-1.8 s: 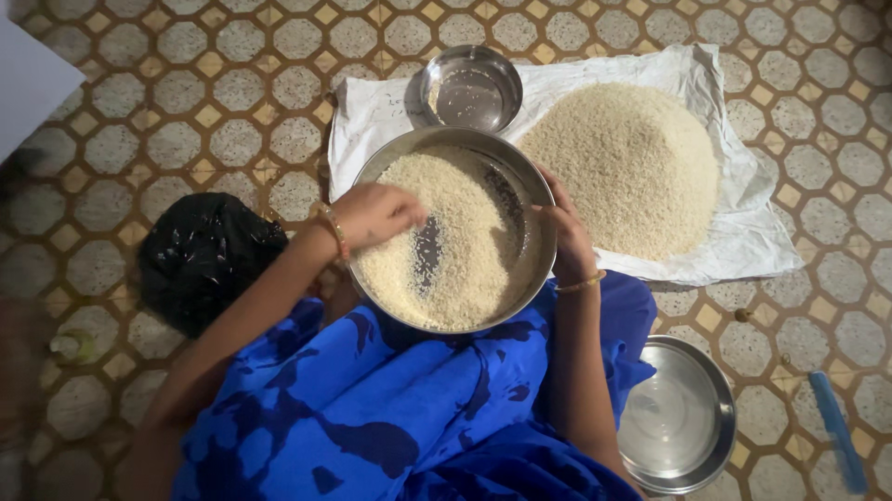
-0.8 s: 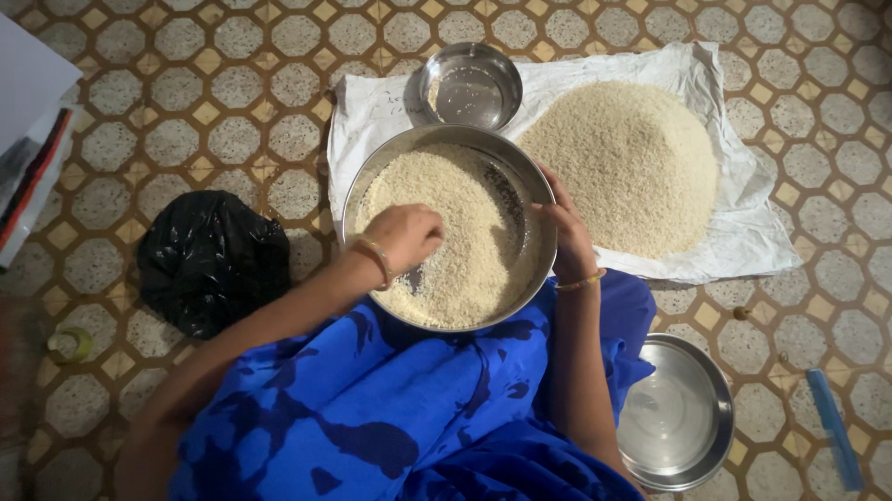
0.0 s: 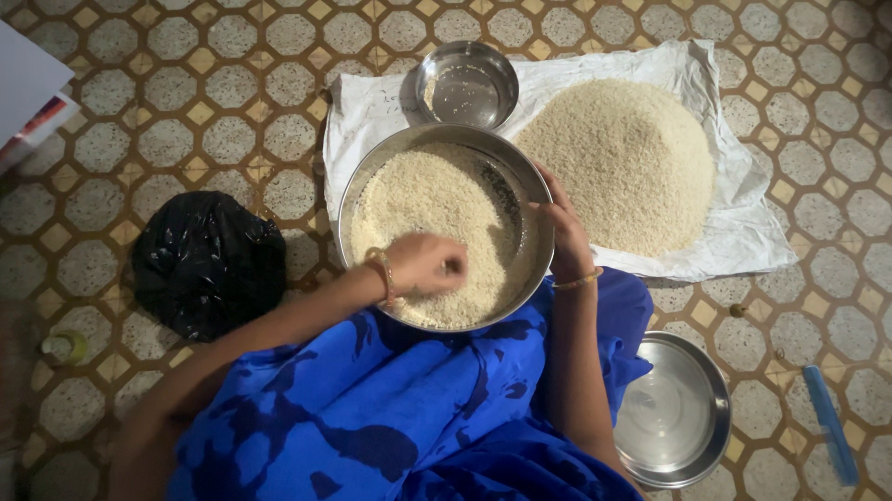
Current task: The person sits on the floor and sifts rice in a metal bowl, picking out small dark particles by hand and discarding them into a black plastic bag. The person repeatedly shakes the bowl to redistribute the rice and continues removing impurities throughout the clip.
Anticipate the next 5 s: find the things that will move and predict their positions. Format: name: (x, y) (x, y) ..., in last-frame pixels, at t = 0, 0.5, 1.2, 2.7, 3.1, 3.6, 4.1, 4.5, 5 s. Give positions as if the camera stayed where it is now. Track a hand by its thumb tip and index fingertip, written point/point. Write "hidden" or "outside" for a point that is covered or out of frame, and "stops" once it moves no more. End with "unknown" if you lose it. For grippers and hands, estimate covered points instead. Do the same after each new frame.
left hand: (459, 281)/(455, 280) (449, 235)/(460, 209) (442, 276)/(439, 283) (483, 297)/(477, 292) (474, 305)/(471, 305) (484, 305)/(512, 288) (429, 203)/(440, 181) (419, 212)/(428, 209) (411, 242)/(413, 227)

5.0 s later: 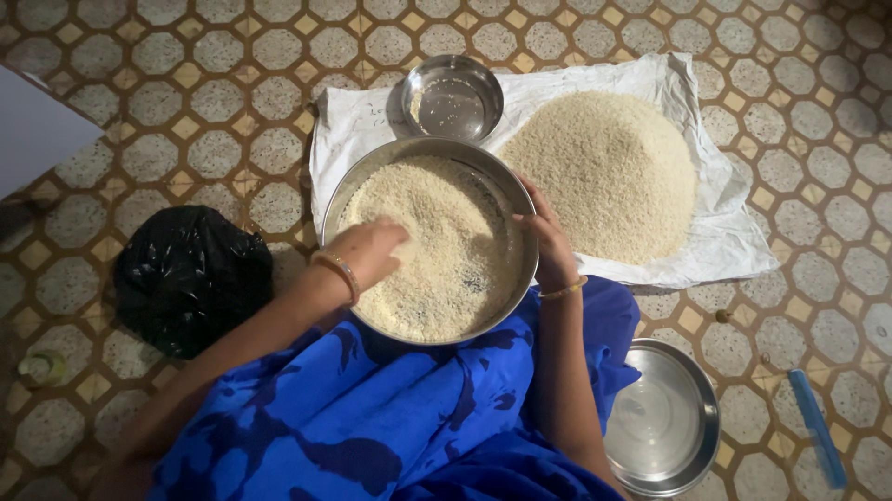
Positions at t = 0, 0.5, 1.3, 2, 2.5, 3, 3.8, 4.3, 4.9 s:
left hand: (396, 255)/(398, 240) (442, 247)/(455, 220) (444, 196)/(433, 171) (398, 212)/(415, 214) (428, 278)/(432, 279) (470, 301)/(503, 284) (422, 256)/(404, 260) (442, 253)/(432, 249) (427, 231)/(443, 238)

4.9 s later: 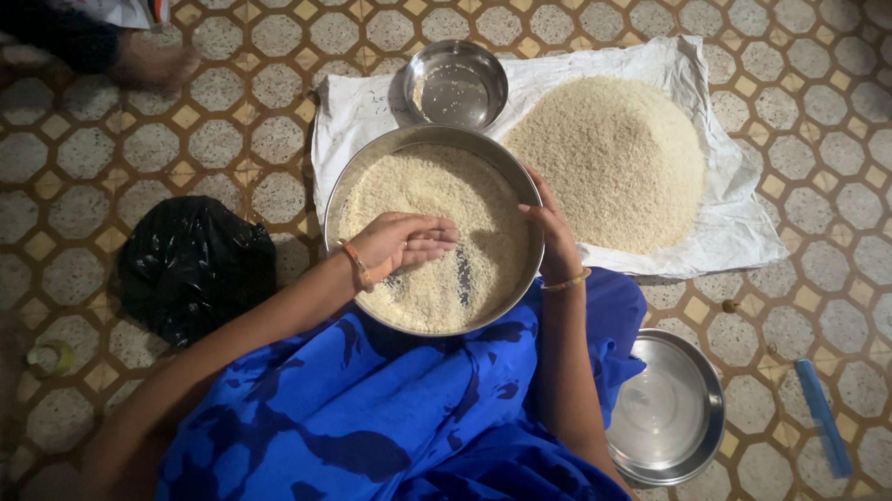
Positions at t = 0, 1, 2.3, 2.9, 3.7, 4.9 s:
left hand: (431, 220)/(447, 228) (413, 202)/(415, 202) (413, 232)/(425, 223) (400, 269)/(391, 247) outside/(427, 496) (443, 215)/(421, 161)

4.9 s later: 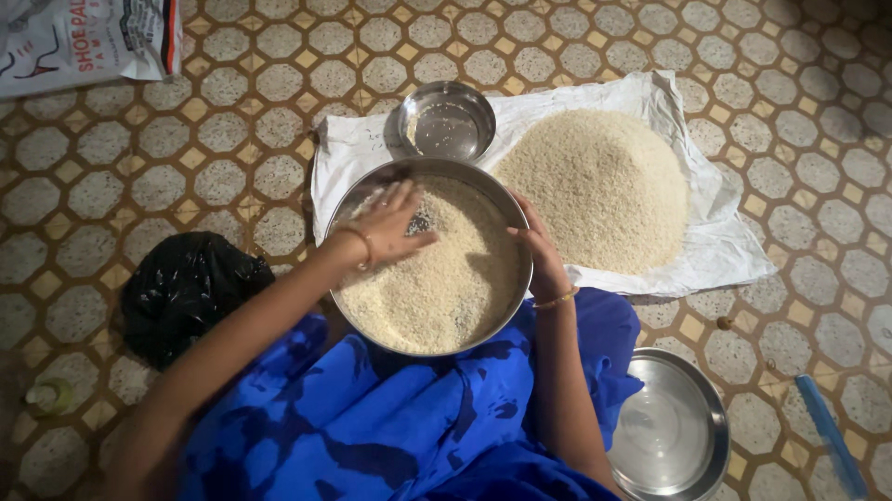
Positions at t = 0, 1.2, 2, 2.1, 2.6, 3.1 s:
left hand: (435, 239)/(414, 189) (400, 215)/(392, 216) (401, 188)/(405, 186) (402, 189)/(405, 186) (438, 211)/(445, 210) (384, 201)/(379, 152)

